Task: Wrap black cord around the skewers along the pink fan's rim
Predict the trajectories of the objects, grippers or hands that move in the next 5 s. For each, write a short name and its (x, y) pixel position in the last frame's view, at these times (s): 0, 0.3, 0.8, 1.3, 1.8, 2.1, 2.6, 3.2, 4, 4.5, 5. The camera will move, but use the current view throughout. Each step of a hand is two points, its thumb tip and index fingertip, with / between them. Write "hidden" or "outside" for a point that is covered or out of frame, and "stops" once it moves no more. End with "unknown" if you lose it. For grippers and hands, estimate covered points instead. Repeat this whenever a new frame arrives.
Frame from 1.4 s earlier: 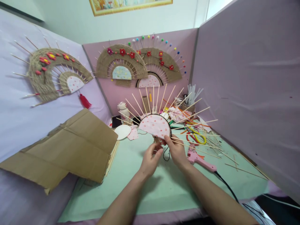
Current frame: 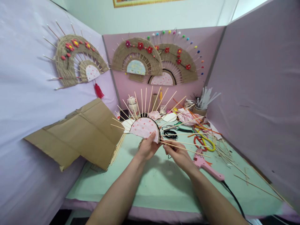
pink dotted fan with wooden skewers: (145, 129) (144, 128) (144, 128) (142, 125) (141, 125) (138, 125) (153, 132) (160, 135) stops
black cord: (164, 144) (175, 139) (180, 141) (187, 139) (187, 140) (170, 144) (165, 157) (177, 146) (179, 146) stops
left hand: (155, 132)/(160, 127) (155, 131)/(157, 127) (155, 131)/(157, 127) (155, 129)/(153, 125) (154, 129)/(152, 125) (153, 127)/(150, 125) (166, 138)/(166, 133) (170, 140)/(173, 138) (169, 141)/(172, 140) stops
right hand: (165, 145)/(163, 145) (188, 134)/(185, 131) (199, 138)/(198, 133) (207, 136)/(207, 134) (206, 136)/(206, 135) (180, 146)/(180, 149) (165, 165)/(164, 168) (181, 139)/(178, 144) unknown

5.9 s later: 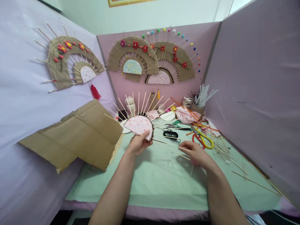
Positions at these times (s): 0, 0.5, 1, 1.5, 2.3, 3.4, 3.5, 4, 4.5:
pink dotted fan with wooden skewers: (140, 126) (138, 125) (153, 133) (164, 142) (164, 141) (144, 128) (146, 129) (166, 143) (170, 147)
black cord: (167, 143) (171, 142) (178, 143) (186, 144) (186, 146) (180, 137) (182, 137) (188, 144) (191, 145)
left hand: (149, 131)/(151, 129) (148, 129)/(149, 128) (160, 138)/(166, 138) (169, 151)/(174, 154) (170, 153)/(174, 152) (153, 134)/(154, 132) (154, 135)/(156, 133) (167, 155)/(173, 153) (172, 161)/(177, 156)
right hand: (179, 147)/(181, 150) (189, 146)/(191, 149) unknown

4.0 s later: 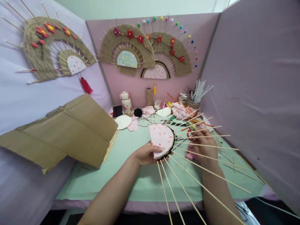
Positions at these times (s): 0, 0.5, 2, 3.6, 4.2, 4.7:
pink dotted fan with wooden skewers: (161, 139) (165, 143) (141, 126) (159, 138) (155, 133) (144, 128)
black cord: (183, 139) (186, 141) (176, 132) (177, 140) (176, 141) (179, 136)
left hand: (162, 151)/(168, 149) (166, 156)/(172, 151) (145, 136)/(148, 130) (157, 150)/(166, 144) (155, 145)/(163, 136) (146, 137)/(152, 127)
right hand: (195, 130)/(198, 130) (197, 130)/(201, 131) (197, 131)/(199, 128) (184, 132)/(184, 133) (185, 131)/(187, 133) (200, 130)/(201, 131)

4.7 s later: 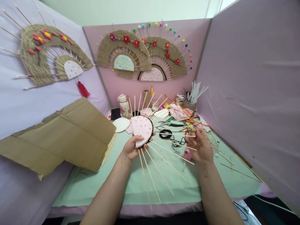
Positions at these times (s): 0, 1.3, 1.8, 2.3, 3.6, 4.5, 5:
pink dotted fan with wooden skewers: (142, 130) (140, 133) (135, 130) (136, 130) (137, 132) (135, 131) (133, 131)
black cord: (176, 137) (166, 148) (171, 152) (171, 152) hidden (162, 142) (161, 141)
pink hot glue gun: (189, 154) (189, 154) (192, 155) (222, 154) (219, 163) stops
left hand: (144, 139)/(150, 129) (136, 141)/(148, 132) (133, 136)/(142, 123) (134, 136)/(142, 123) (133, 140)/(145, 129) (132, 140)/(144, 131) (128, 141)/(141, 127)
right hand: (196, 131)/(197, 131) (156, 126)/(158, 124) (194, 158)/(199, 158) (224, 156)/(230, 159) unknown

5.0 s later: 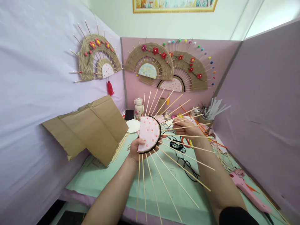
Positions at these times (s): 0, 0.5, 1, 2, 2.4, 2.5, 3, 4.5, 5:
pink dotted fan with wooden skewers: (150, 134) (147, 133) (148, 132) (153, 142) (154, 142) (154, 142) (152, 141) (158, 149) (158, 150)
black cord: (178, 150) (180, 149) (188, 127) (171, 135) (170, 131) (170, 130) (181, 123) (164, 126) (173, 126)
left hand: (145, 143)/(158, 131) (147, 143)/(155, 129) (148, 143)/(155, 128) (151, 147)/(161, 135) (151, 148)/(161, 134) (151, 148)/(161, 134) (149, 146)/(159, 134) (151, 154)/(168, 144) (151, 151)/(168, 142)
right hand: (174, 122)/(178, 125) (183, 119)/(188, 122) (204, 115)/(203, 114) (170, 117)/(172, 114) (175, 115)/(177, 112) (175, 115)/(177, 112) (194, 110)/(195, 109) (162, 121)/(165, 118) (175, 115)/(178, 111)

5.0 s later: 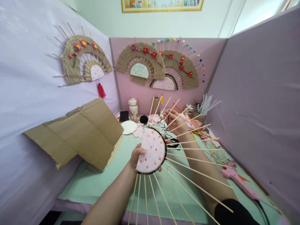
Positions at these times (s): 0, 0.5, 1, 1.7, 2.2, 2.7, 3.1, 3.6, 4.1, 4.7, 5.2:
pink dotted fan with wooden skewers: (152, 150) (152, 151) (151, 149) (153, 150) (153, 151) (152, 152) (150, 152) (153, 154) (155, 155) (154, 154) (160, 154)
black cord: (165, 126) (167, 128) (182, 121) (168, 127) (156, 125) (157, 125) (166, 137) (177, 123) (176, 121) (151, 130) (148, 132)
left hand: (145, 152)/(162, 141) (146, 156)/(161, 140) (147, 151)/(160, 136) (148, 153)/(162, 137) (147, 155)/(164, 143) (144, 152)/(162, 142) (144, 154)/(162, 141) (147, 153)/(163, 141) (149, 153)/(167, 142) (149, 153)/(165, 143) (157, 147)/(165, 147)
right hand: (168, 114)/(171, 110) (171, 114)/(172, 110) (201, 106)/(203, 103) (176, 110)/(179, 107) (154, 122)/(156, 120) (157, 121)/(159, 119) (162, 118)/(164, 114) (187, 107)/(189, 103) (184, 103)/(187, 99) (145, 127)/(147, 123) (149, 124)/(148, 125)

